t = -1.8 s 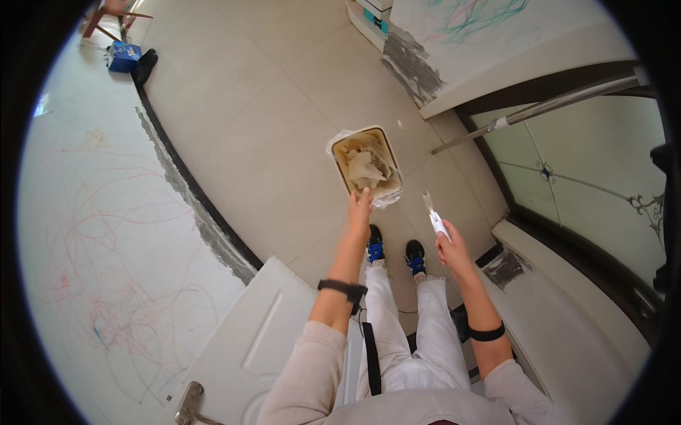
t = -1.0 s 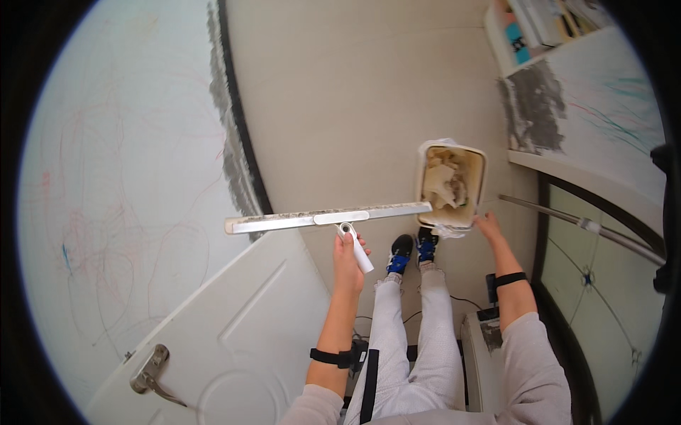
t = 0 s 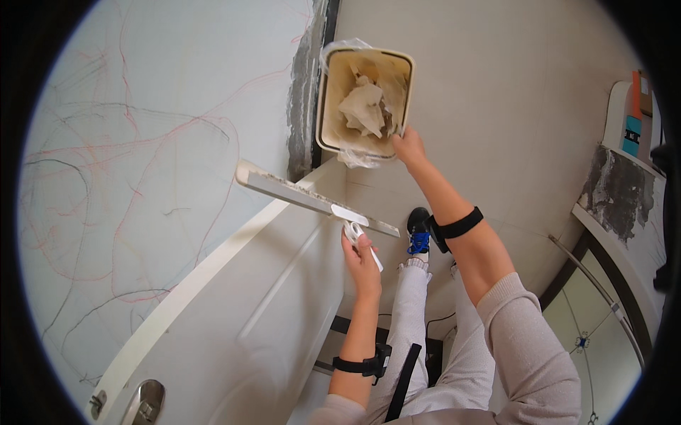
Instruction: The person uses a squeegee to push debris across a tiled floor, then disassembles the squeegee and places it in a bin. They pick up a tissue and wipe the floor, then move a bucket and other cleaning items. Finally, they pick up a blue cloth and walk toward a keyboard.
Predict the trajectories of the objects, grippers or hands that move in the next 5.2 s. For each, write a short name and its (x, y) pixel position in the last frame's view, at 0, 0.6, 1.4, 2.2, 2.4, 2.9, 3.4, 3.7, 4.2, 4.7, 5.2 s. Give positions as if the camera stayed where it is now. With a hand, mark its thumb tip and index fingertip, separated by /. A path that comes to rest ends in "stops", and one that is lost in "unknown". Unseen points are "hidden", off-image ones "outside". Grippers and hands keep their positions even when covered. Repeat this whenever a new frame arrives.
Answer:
beige trash bin with liner: (365, 104) (615, 315) stops
white squeegee head: (343, 214) (420, 222) hidden hidden hidden hidden hidden hidden hidden hidden hidden
telescopic metal pole: (617, 309) (617, 309) (615, 305) (605, 395) (584, 415) (527, 411) (534, 402) (542, 388) (570, 373) (575, 366) (608, 365)
left hand: (363, 236)/(351, 225) (439, 260)/(423, 242) unknown
right hand: (390, 135)/(396, 128) (500, 276)/(504, 252) (635, 328)/(634, 332) unknown

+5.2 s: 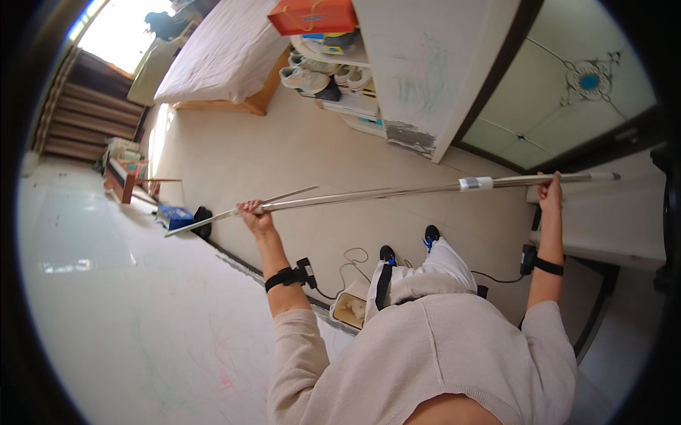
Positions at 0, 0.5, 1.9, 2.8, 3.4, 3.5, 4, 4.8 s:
white squeegee head: (245, 209) (218, 200) (214, 203) (210, 196) (217, 196) (219, 192) (212, 189) (208, 198)
telescopic metal pole: (473, 184) (445, 179) (450, 192) (441, 196) (448, 196) (444, 222) (437, 221) (433, 188)
left hand: (234, 203)/(243, 208) (212, 189)/(226, 197) (209, 190)/(219, 197) (203, 187)/(215, 191) (209, 188)/(226, 189) (211, 190)/(228, 192) (207, 187)/(224, 189) (199, 193)/(219, 193)
right hand: (557, 171)/(539, 171) (453, 189)/(463, 169) (467, 196)/(471, 184) (450, 204)/(461, 196) (458, 205)/(466, 199) (460, 236)/(470, 227) (452, 236)/(460, 230) (438, 196)/(460, 189)

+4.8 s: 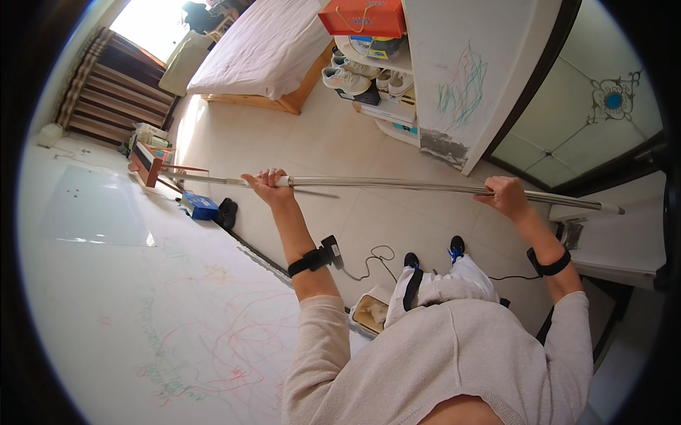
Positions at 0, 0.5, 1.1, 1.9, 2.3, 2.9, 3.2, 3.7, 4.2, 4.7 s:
white squeegee head: (247, 183) (241, 177) (243, 181) (247, 181) (252, 177) (262, 173) (266, 184) (273, 177) (274, 172) (265, 175)
telescopic metal pole: (472, 190) (474, 191) (470, 193) (459, 218) (465, 226) (465, 224) (474, 197) (471, 196) (464, 209) (458, 221)
left hand: (238, 177)/(258, 179) (233, 174)/(253, 175) (237, 177)/(257, 179) (240, 177)/(259, 181) (241, 179)/(260, 183) (257, 174)/(275, 179) (263, 173)/(280, 179) (271, 169)/(284, 178) (273, 167)/(284, 178) (267, 179)/(284, 183)
right hand: (474, 199)/(494, 194) (476, 197)/(493, 196) (475, 205)/(490, 203) (463, 226)/(482, 223) (468, 241)/(485, 236) (468, 238)/(487, 236) (474, 207)/(493, 201) (468, 206)/(488, 201) (466, 218)/(487, 219) (466, 225)/(487, 235)

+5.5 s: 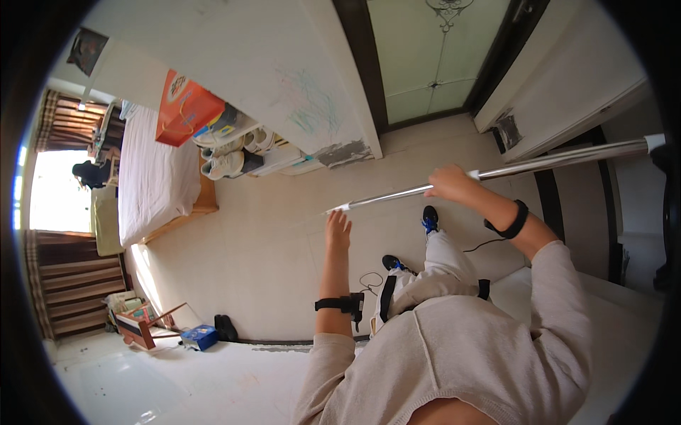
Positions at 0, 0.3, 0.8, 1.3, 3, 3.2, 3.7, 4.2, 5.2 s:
white squeegee head: (334, 209) (373, 174) (381, 171) (390, 166) hidden hidden hidden (475, 261) (455, 263)
telescopic metal pole: (473, 175) (441, 151) (444, 101) (374, 106) (337, 107) (366, 109) (463, 110) (490, 219) (467, 218)
left hand: (336, 210)/(333, 208) (392, 167)/(381, 153) (435, 128)/(431, 115) (388, 137)/(390, 130) (353, 139)/(339, 115) (372, 140)/(364, 113) (483, 122)/(474, 122) (506, 208)/(500, 201) (487, 200)/(479, 196)
right hand: (428, 196)/(439, 188) (417, 165)/(420, 164) (403, 174)/(402, 171) (402, 144)/(405, 125) (341, 117)/(347, 115) (367, 118)/(372, 117) (457, 129)/(461, 126) (441, 259)/(439, 260) (367, 305)/(367, 304)

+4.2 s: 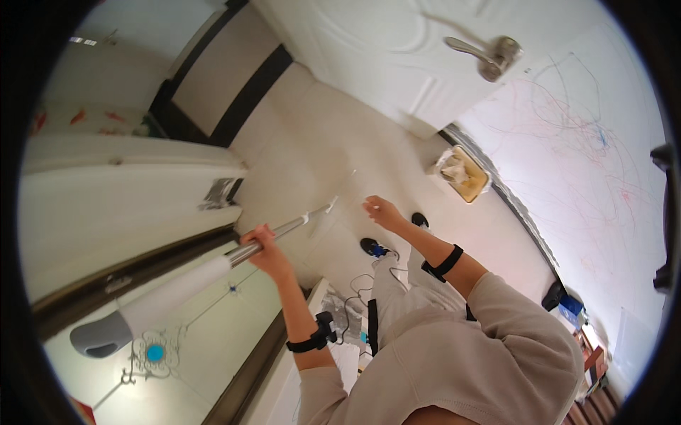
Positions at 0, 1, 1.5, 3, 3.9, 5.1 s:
beige trash bin with liner: (461, 173) (457, 170) (383, 186) (218, 241) (204, 258) (182, 230)
white squeegee head: (332, 204) (362, 180) (290, 231) (195, 294) hidden (156, 264)
telescopic metal pole: (282, 231) (310, 219) (239, 291) (181, 335) (188, 321) (142, 286)
frosted glass door: (158, 348) (158, 348) (158, 348) (173, 346) (220, 356) (301, 389)
left hand: (258, 228)/(260, 234) (273, 233)/(277, 239) (223, 291)/(225, 289) (180, 318)/(185, 322) (186, 307)/(190, 310) (143, 278)/(144, 279)
right hand: (363, 207)/(366, 203) (459, 202)/(458, 203) (422, 198)/(422, 199) (243, 214)/(247, 215) (224, 241)/(227, 243) (197, 229)/(200, 229)

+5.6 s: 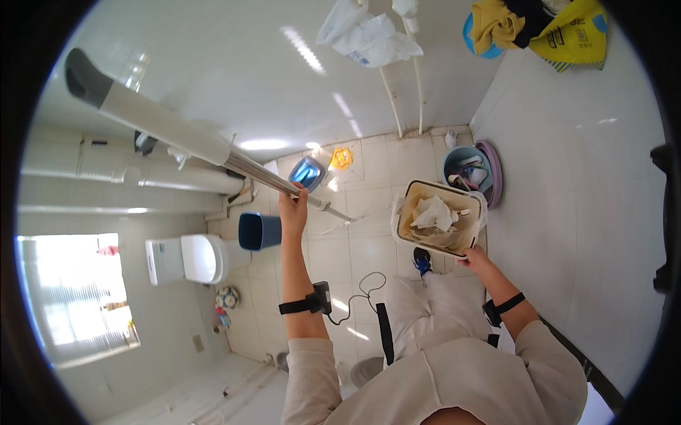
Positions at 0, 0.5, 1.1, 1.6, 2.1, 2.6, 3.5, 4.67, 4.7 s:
beige trash bin with liner: (439, 219) (430, 207) (416, 215) (402, 206) (389, 189) (388, 176) stops
white squeegee head: (350, 221) (359, 158) (376, 147) (375, 156) hidden hidden hidden hidden hidden
telescopic metal pole: (279, 184) (301, 89) (328, 87) (347, 100) stops
crumpled white tissues: (467, 244) (467, 244) (467, 244) (467, 244) (467, 244) (467, 244) (467, 244) (483, 250) (482, 251)
left hand: (305, 191)/(299, 185) (314, 97)/(310, 91) (324, 81)/(321, 77) (353, 190)/(342, 185) (398, 229)/(404, 217) (407, 235)/(415, 233) (420, 219)/(427, 212) (437, 236)/(443, 232) (436, 236)/(443, 233)
right hand: (461, 250)/(459, 250) (442, 243)/(441, 243) (427, 250)/(425, 248) (414, 232)/(414, 233) (406, 213)/(409, 209) (419, 247)/(422, 242) (434, 228)/(434, 225) (472, 259)/(477, 257) (472, 261)/(477, 259)

